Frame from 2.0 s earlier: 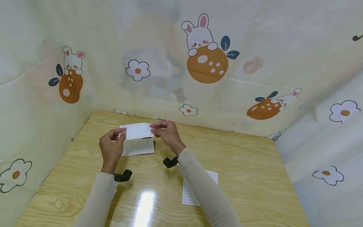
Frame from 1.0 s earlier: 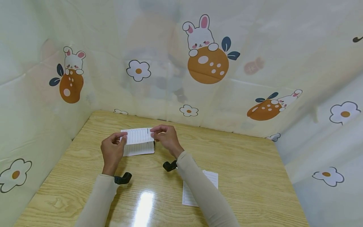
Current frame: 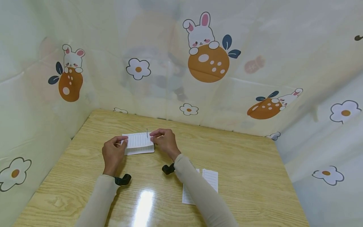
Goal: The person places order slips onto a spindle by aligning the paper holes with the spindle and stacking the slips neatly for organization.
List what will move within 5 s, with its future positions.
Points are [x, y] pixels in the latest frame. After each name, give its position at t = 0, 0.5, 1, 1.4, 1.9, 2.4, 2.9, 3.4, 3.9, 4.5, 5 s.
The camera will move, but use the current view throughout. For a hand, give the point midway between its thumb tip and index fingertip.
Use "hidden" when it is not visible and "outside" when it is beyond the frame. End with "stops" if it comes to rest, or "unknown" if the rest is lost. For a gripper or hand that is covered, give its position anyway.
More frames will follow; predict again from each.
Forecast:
left hand: [134, 138] [134, 140] [135, 142] [136, 143] [136, 144] [136, 143] [142, 146] [152, 151] [167, 161] [186, 177] [192, 185]
right hand: [158, 137] [157, 139] [158, 142] [158, 143] [158, 143] [160, 143] [163, 143] [171, 147] [183, 154] [195, 163] [197, 166]

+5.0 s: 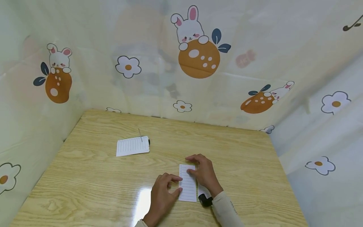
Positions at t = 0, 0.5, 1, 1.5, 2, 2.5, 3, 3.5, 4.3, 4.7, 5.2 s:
white lined paper slip: [188, 183] [188, 183] [188, 182] [188, 183] [189, 185] [190, 185] [189, 183] [185, 178] [179, 169] [172, 168] [165, 165]
left hand: [188, 182] [189, 185] [189, 186] [188, 186] [188, 186] [188, 185] [187, 183] [183, 179] [175, 171] [167, 168] [160, 164]
right hand: [192, 163] [192, 164] [192, 164] [193, 165] [193, 169] [197, 168] [199, 166] [198, 163] [195, 157] [190, 158] [183, 157]

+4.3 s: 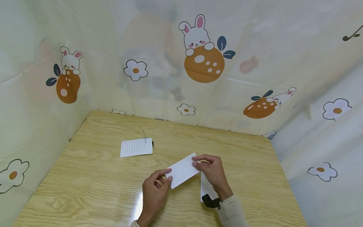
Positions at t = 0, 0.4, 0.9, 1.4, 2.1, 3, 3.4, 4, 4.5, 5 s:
white lined paper slip: [183, 171] [176, 169] [169, 166] [165, 164] [156, 153] [145, 144] [142, 140] [140, 135] [137, 133] [135, 131]
left hand: [178, 173] [171, 169] [164, 165] [159, 161] [151, 150] [140, 139] [137, 136] [135, 132] [132, 128] [129, 127]
right hand: [198, 160] [193, 160] [187, 159] [183, 158] [175, 149] [165, 140] [162, 136] [160, 131] [157, 129] [154, 127]

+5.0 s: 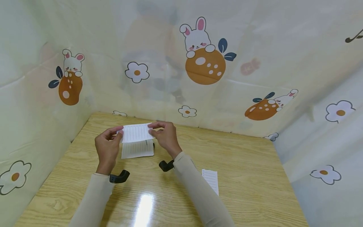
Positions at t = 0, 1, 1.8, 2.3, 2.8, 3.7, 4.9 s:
white lined paper slip: [136, 133] [135, 132] [136, 137] [137, 140] [137, 143] [138, 148] [139, 149]
left hand: [130, 129] [129, 129] [131, 133] [133, 136] [133, 139] [134, 143] [139, 140]
right hand: [155, 129] [153, 129] [155, 133] [156, 136] [156, 139] [156, 143] [163, 138]

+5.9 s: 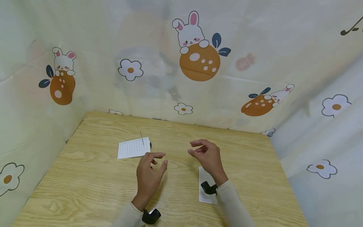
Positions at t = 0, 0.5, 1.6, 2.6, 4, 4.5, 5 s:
white lined paper slip: [206, 183] [206, 183] [206, 183] [208, 188] [198, 176] [189, 172] [179, 167]
left hand: [173, 157] [192, 172] [207, 188] [206, 189] [198, 178] [188, 170] [178, 164]
right hand: [195, 146] [207, 156] [214, 166] [214, 171] [213, 163] [206, 163] [199, 159]

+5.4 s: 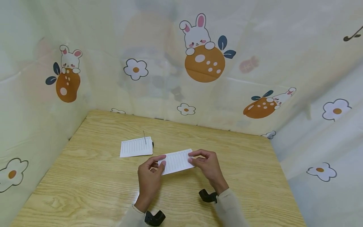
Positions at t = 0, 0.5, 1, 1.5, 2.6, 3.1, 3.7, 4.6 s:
white lined paper slip: [176, 161] [165, 154] [154, 148] [144, 141] [134, 131] [134, 133] [136, 136] [137, 143]
left hand: [172, 158] [160, 150] [148, 144] [139, 137] [127, 128] [129, 130] [130, 132] [132, 139]
right hand: [194, 156] [183, 149] [173, 143] [164, 135] [153, 127] [153, 127] [155, 131] [155, 139]

